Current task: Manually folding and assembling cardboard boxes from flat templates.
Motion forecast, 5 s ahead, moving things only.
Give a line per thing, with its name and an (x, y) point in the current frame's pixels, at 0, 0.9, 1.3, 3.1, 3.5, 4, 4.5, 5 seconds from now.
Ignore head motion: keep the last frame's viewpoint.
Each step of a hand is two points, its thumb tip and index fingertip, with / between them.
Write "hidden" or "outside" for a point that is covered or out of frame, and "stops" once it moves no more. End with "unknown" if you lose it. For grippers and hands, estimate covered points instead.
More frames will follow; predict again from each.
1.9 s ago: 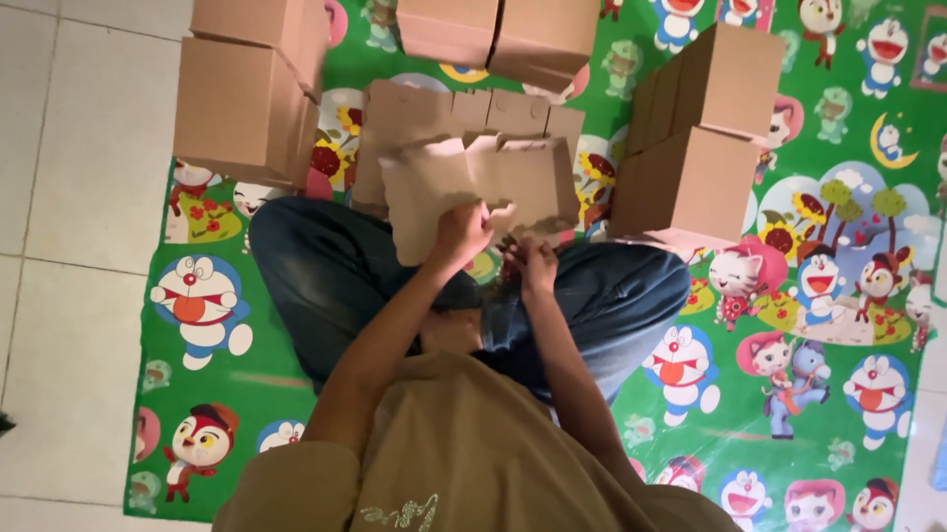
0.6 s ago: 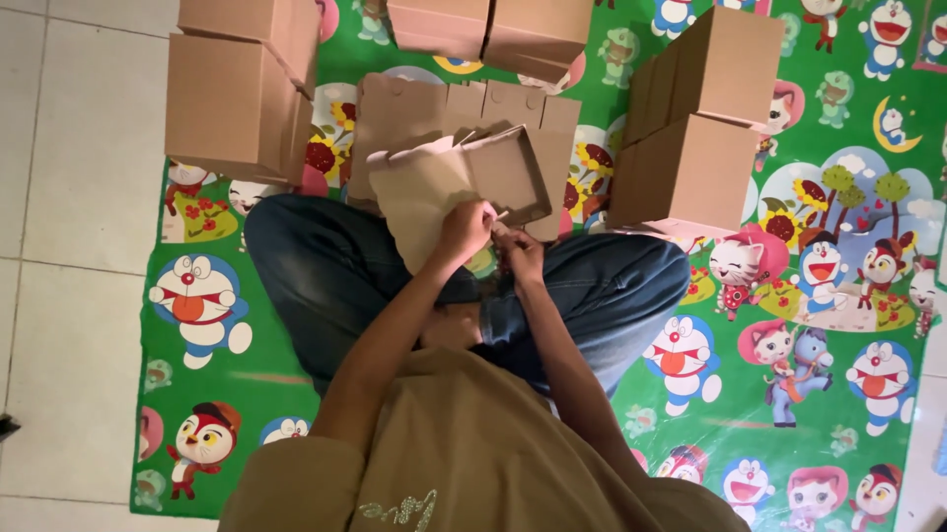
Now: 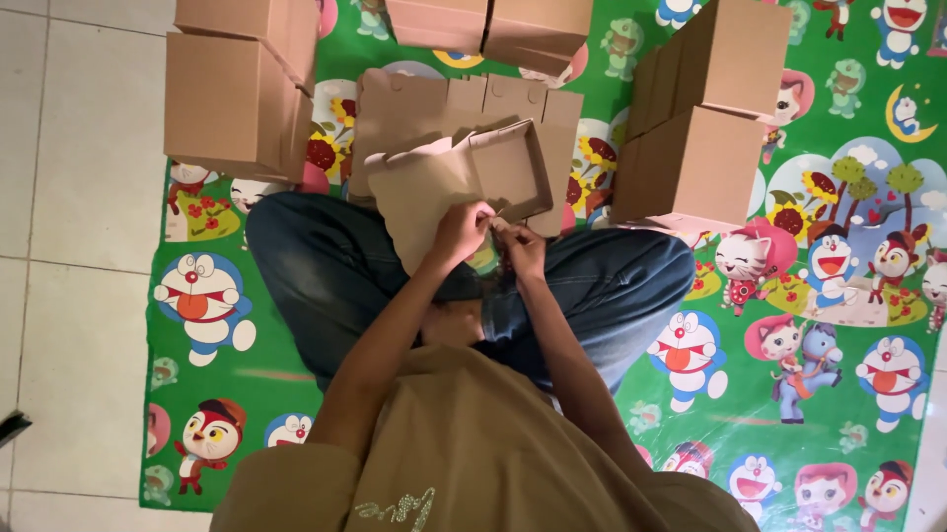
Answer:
brown folding cardboard box: (462, 191) (458, 191) (456, 188) (453, 135) (464, 119) (483, 150) (475, 154) (450, 150)
left hand: (490, 221)/(494, 215) (487, 225)/(492, 220) (489, 225)/(495, 219) (421, 171)/(418, 172) (506, 189)/(481, 180) (489, 242)/(500, 215) (520, 210)/(501, 224) (495, 193)/(487, 203)
right hand: (500, 227)/(502, 235) (494, 235)/(497, 235) (493, 233)/(498, 229) (512, 209)/(540, 185) (493, 218)/(486, 213) (504, 210)/(512, 218) (501, 223)/(503, 211) (493, 228)/(493, 232)

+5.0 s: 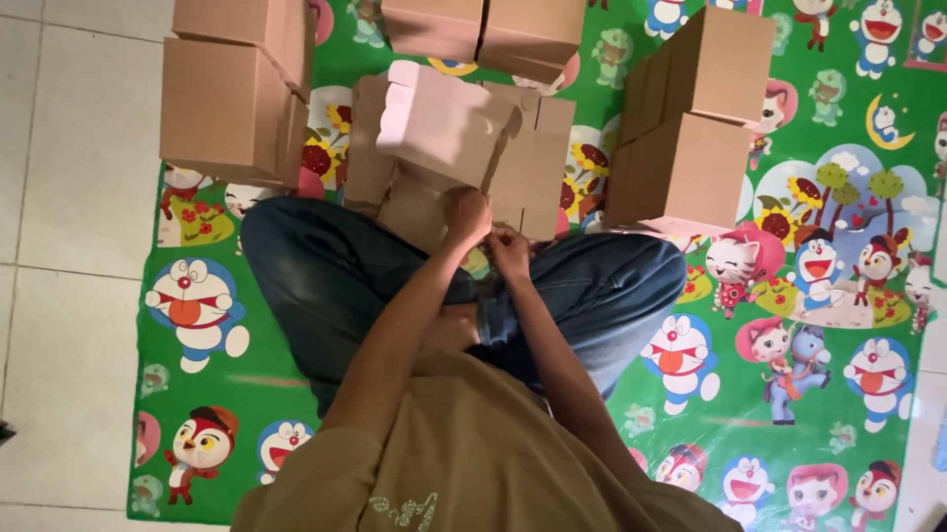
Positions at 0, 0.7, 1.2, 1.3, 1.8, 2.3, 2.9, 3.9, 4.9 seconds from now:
brown folding cardboard box: (442, 154) (446, 151) (424, 152) (428, 152) (467, 146) (462, 150) (457, 163) (449, 179) (470, 147)
left hand: (488, 197)/(480, 208) (492, 207)/(483, 212) (479, 188)/(473, 206) (480, 189)/(472, 207) (472, 197)/(469, 195) (473, 261)/(473, 230) (495, 214)/(489, 205) (487, 221)/(481, 208) (496, 201)/(498, 198)
right hand: (486, 233)/(486, 236) (491, 229)/(492, 224) (486, 233)/(484, 234) (486, 233)/(486, 234) (504, 219)/(500, 223) (496, 221)/(494, 224) (492, 223)/(494, 224) (493, 231)/(492, 227) (511, 212)/(509, 203)

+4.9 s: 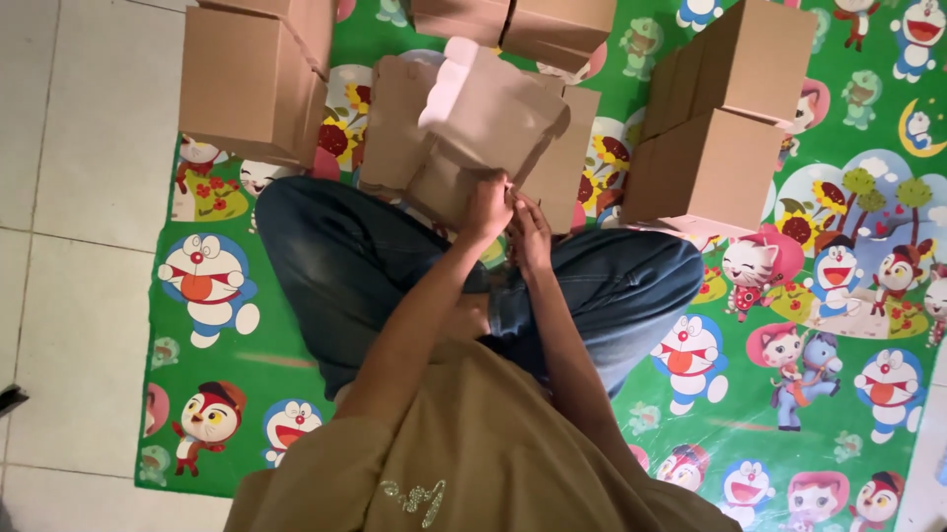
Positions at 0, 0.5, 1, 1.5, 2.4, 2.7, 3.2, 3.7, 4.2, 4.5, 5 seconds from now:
brown folding cardboard box: (482, 136) (479, 162) (475, 163) (483, 171) (456, 177) (454, 188) (451, 200) (451, 194) (455, 197) (479, 202) (506, 196)
left hand: (507, 192)/(508, 190) (439, 196)/(449, 196) (432, 195)/(430, 198) (437, 201)/(434, 186) (502, 219)/(495, 214) (498, 218)/(499, 214) (505, 226)/(500, 223) (507, 226)/(500, 221) (496, 224)/(503, 205) (478, 230)/(494, 217) (470, 215)/(448, 168)
right hand: (521, 203)/(520, 195) (510, 206)/(521, 189) (509, 209)/(517, 189) (527, 179)/(559, 158) (529, 212)/(527, 206) (512, 218)/(514, 215) (508, 224)/(510, 220) (509, 233)/(514, 223) (507, 226)/(522, 203) (537, 202)/(542, 194) (562, 182)/(561, 167)

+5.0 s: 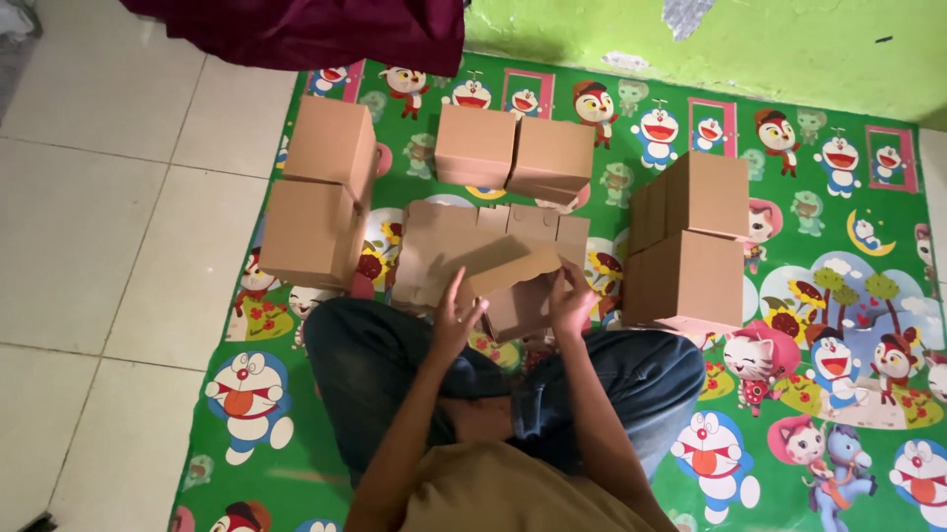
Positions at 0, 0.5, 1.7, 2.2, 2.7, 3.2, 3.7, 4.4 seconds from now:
left hand: (485, 308)/(464, 269) (478, 311)/(478, 297) (491, 308)/(486, 298) (494, 310)/(484, 299) (493, 307)/(480, 305) (496, 314)/(484, 309) (496, 315)/(489, 308) (479, 316)/(465, 302)
right hand: (560, 273)/(557, 261) (477, 313)/(501, 292) (506, 300)/(503, 299) (501, 313)/(497, 310) (500, 317)/(495, 305) (501, 316)/(494, 306) (507, 308)/(501, 304) (485, 307)/(484, 299)

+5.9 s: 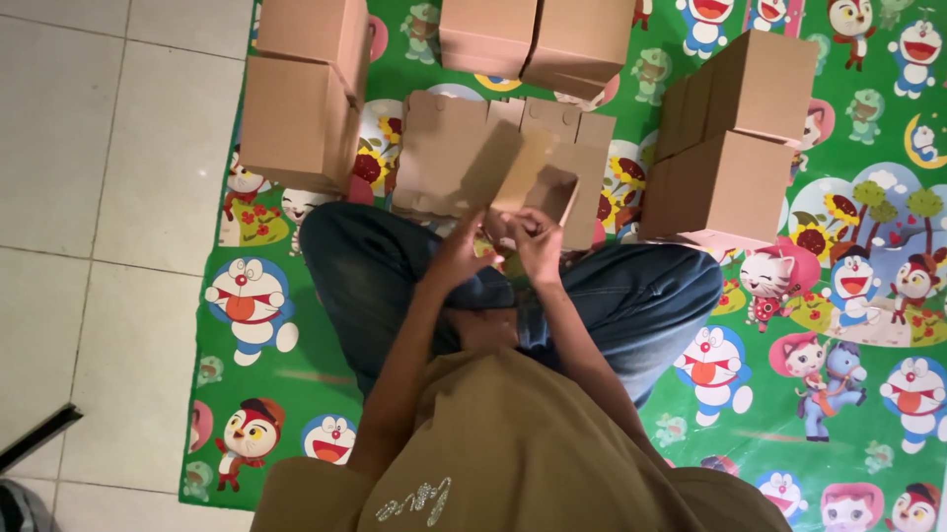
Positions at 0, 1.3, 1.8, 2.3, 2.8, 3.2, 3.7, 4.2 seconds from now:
brown folding cardboard box: (533, 185) (521, 188) (518, 184) (517, 188) (523, 195) (520, 202) stops
left hand: (499, 259)/(486, 207) (489, 220)/(496, 186) (497, 215)/(494, 203) (510, 215)/(496, 205) (496, 207)/(477, 184) (487, 195)/(466, 195) (494, 207)/(481, 212) (491, 208)/(471, 211)
right hand: (504, 218)/(507, 216) (560, 208)/(556, 180) (545, 238)/(542, 201) (560, 217)/(574, 196) (561, 218)/(561, 209) (563, 220)/(553, 215) (554, 221)/(551, 216) (549, 218)/(548, 213)

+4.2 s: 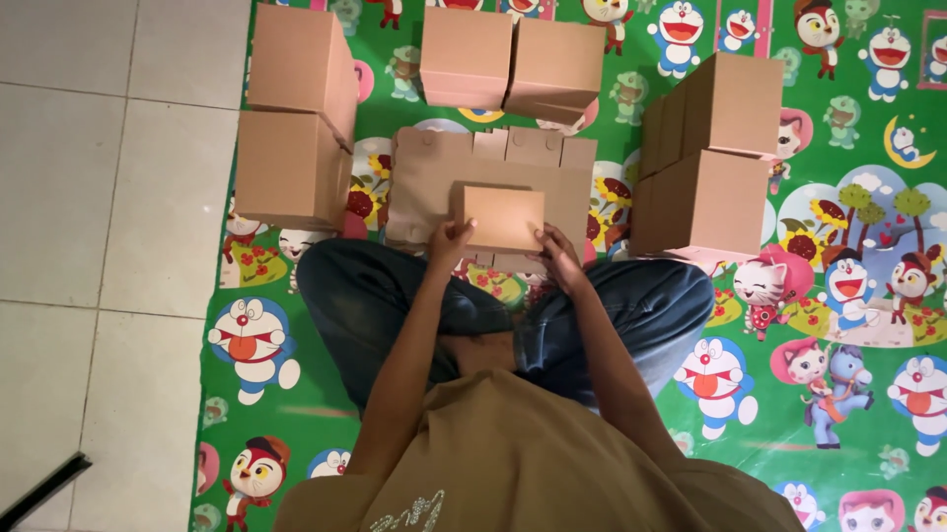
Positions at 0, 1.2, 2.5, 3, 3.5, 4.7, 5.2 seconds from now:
brown folding cardboard box: (503, 219) (498, 216) (498, 224) (514, 230) (824, 62) (765, 84) (773, 74)
left hand: (480, 223)/(463, 227) (468, 232)/(460, 235) (461, 227)/(452, 226) (456, 225)/(462, 225) (447, 221)/(459, 223) (456, 225)/(463, 223) (454, 229)/(462, 224)
right hand: (537, 229)/(536, 224) (535, 230)/(539, 219) (537, 239)/(539, 231) (549, 256)/(555, 246) (821, 110)/(763, 132) (684, 156)/(696, 141) (716, 124)/(773, 71)

